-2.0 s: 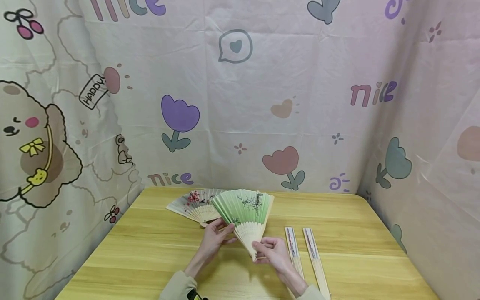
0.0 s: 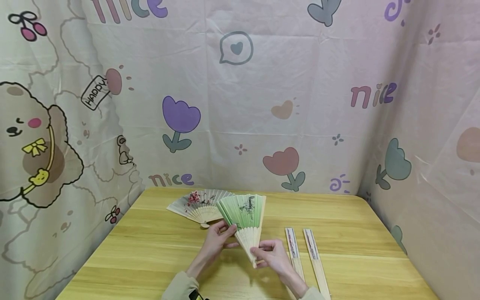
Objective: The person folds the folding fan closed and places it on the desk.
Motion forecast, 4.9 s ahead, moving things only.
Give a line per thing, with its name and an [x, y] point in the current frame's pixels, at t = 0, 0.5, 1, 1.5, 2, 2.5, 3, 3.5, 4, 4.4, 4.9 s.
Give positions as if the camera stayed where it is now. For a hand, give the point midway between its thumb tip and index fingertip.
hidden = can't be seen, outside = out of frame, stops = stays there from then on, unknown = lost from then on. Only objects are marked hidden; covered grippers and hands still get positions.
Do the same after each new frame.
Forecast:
green folding fan: [246, 226] [246, 227] [245, 228] [245, 228] [245, 229] [245, 230] [244, 231] [244, 232] stops
right hand: [246, 252] [247, 253] [246, 255] [246, 256] [245, 257] [245, 257] [243, 258] [243, 260] [244, 264] stops

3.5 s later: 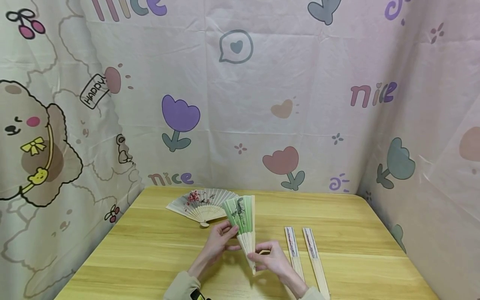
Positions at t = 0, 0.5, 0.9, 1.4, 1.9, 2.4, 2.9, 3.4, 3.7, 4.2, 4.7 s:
green folding fan: [244, 231] [244, 231] [244, 233] [243, 235] [243, 236] [244, 239] [246, 242] [257, 247] [264, 250] [271, 255] [272, 257]
left hand: [235, 228] [235, 229] [236, 230] [237, 231] [238, 231] [239, 232] [243, 233] [250, 230] [257, 234] [262, 237] [264, 241]
right hand: [243, 259] [243, 263] [242, 262] [242, 265] [242, 266] [242, 269] [245, 271] [257, 268] [265, 271] [271, 274] [273, 274]

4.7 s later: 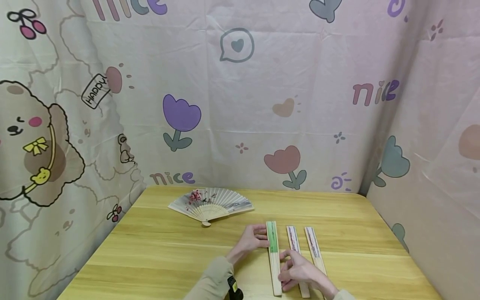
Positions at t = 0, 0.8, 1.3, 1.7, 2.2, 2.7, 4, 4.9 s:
left hand: [266, 240] [265, 241] [254, 231] [234, 224] [204, 217] [188, 216] [181, 218] [183, 218]
right hand: [275, 273] [278, 271] [265, 250] [256, 240] [245, 233] [236, 227] [217, 217] [218, 215]

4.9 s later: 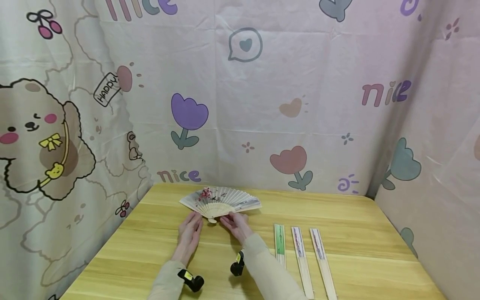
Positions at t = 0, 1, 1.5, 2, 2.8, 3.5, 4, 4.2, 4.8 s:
white folding fan with red blossoms: [218, 203] [219, 199] [223, 201] [230, 198] [243, 200] [260, 207] [264, 213] stops
left hand: [189, 215] [194, 214] [205, 213] [212, 213] [224, 218] [228, 219] [228, 221] stops
right hand: [223, 214] [227, 217] [232, 215] [233, 218] [241, 226] [261, 233] [266, 240] [266, 241] [264, 244]

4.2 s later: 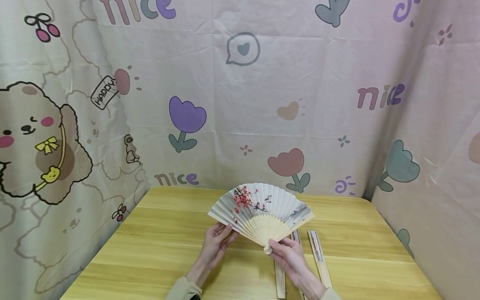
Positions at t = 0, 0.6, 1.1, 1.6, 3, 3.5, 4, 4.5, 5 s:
white folding fan with red blossoms: [263, 215] [262, 218] [261, 219] [260, 220] [258, 223] [256, 227] [255, 227] stops
right hand: [265, 243] [263, 246] [262, 247] [267, 244] [264, 248] [262, 251] [262, 250] [259, 251] [258, 253]

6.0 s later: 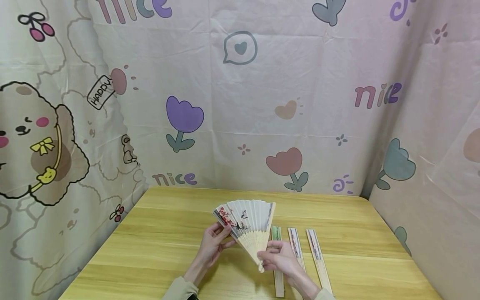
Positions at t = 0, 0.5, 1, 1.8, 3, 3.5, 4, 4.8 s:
white folding fan with red blossoms: [249, 231] [249, 232] [249, 232] [247, 234] [246, 238] [245, 239] stops
right hand: [254, 256] [253, 258] [252, 259] [251, 263] [251, 270] [252, 272] [252, 275] [251, 277]

